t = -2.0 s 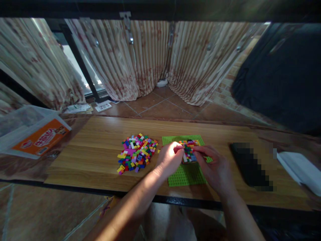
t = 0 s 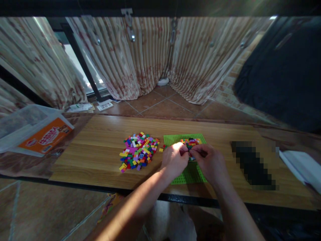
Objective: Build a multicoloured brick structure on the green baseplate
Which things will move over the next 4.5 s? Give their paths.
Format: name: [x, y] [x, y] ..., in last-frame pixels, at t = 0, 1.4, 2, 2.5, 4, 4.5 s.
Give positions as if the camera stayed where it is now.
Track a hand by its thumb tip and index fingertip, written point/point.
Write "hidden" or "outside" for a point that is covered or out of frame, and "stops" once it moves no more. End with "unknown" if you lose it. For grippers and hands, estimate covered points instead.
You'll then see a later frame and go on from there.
small green brick: hidden [168, 149] [171, 142] [178, 142] hidden hidden
small red brick: [164, 147] [164, 147] [175, 144] [179, 144] hidden hidden
left hand: [187, 154]/[189, 155] [155, 129]/[156, 129] [168, 144]/[172, 143] [177, 143]/[179, 141] [191, 154]/[196, 157] [191, 156]/[193, 158]
right hand: [192, 150]/[191, 152] [168, 152]/[166, 148] [171, 146]/[171, 140] [182, 144]/[178, 140] [212, 137]/[209, 136] [211, 137]/[208, 137]

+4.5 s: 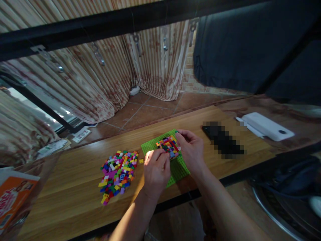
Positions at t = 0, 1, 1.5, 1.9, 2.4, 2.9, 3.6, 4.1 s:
left hand: [167, 157]/[171, 158] [159, 144]/[160, 142] [158, 142]/[158, 140] [160, 143]/[162, 140] [161, 143]/[165, 141] [161, 144]/[165, 141] [165, 143]/[167, 140] [166, 143]/[167, 141]
right hand: [176, 133]/[175, 133] [162, 146]/[156, 144] [167, 141]/[163, 139] [172, 138]/[170, 136] stops

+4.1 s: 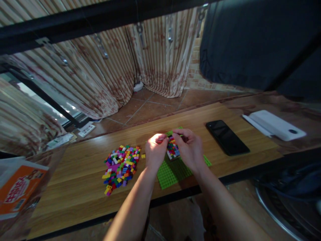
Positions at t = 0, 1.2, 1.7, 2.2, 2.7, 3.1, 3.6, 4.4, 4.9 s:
left hand: [168, 139]/[169, 137] [167, 142]/[169, 137] [164, 142]/[165, 139] [165, 146]/[169, 144] [166, 145]/[169, 143] [165, 145]/[170, 144] [167, 145]/[170, 144] [168, 142]/[169, 147] [168, 143]/[170, 147]
right hand: [175, 134]/[171, 133] [169, 138]/[166, 135] [170, 137]/[167, 135] [173, 135]/[171, 134] [172, 135]/[171, 134] [172, 136]/[169, 135] [173, 137]/[169, 135] [181, 137]/[179, 137] [179, 137]/[179, 137]

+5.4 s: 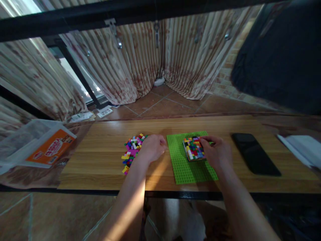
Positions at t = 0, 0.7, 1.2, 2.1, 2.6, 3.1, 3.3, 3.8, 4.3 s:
small yellow brick: hidden hidden [182, 143] [186, 143] [187, 144] [189, 145] stops
left hand: [162, 146]/[165, 147] [174, 144]/[174, 145] [181, 144]/[183, 143] [186, 147]/[187, 143] [188, 146]/[188, 145] [190, 148]/[190, 146] stops

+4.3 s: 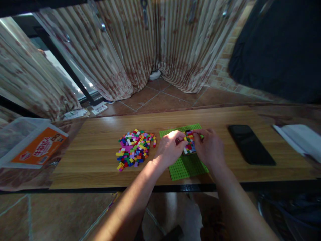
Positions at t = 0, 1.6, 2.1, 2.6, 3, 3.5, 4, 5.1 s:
left hand: [186, 142]/[187, 140] [182, 142]/[185, 141] [182, 143]/[186, 141] [156, 138]/[157, 140] [154, 144]/[151, 144] [158, 144]/[158, 145] [165, 143]/[167, 145] [167, 144]/[168, 148]
right hand: [196, 134]/[193, 133] [185, 134]/[192, 128] [185, 136]/[191, 131] [184, 136]/[188, 132] [191, 133]/[194, 131] [186, 133]/[184, 132] [171, 142]/[164, 139] [195, 139]/[193, 136]

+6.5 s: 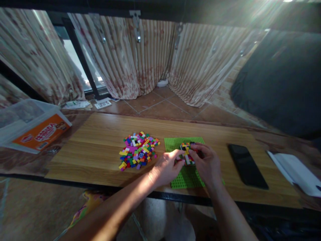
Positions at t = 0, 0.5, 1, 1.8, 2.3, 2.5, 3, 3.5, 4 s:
left hand: [183, 162]/[187, 156] [180, 156]/[182, 150] [175, 155]/[178, 153] [177, 158]/[181, 154] [181, 164]/[188, 157] [181, 164]/[189, 157] [181, 162]/[185, 159] [185, 159]/[188, 161] [190, 159]/[193, 158]
right hand: [190, 150]/[190, 148] [188, 153]/[185, 148] [179, 155]/[175, 153] [190, 153]/[187, 151] [189, 154]/[188, 154] [191, 154]/[190, 153] [192, 152]/[191, 152] [193, 151]/[191, 152] [197, 149]/[195, 151]

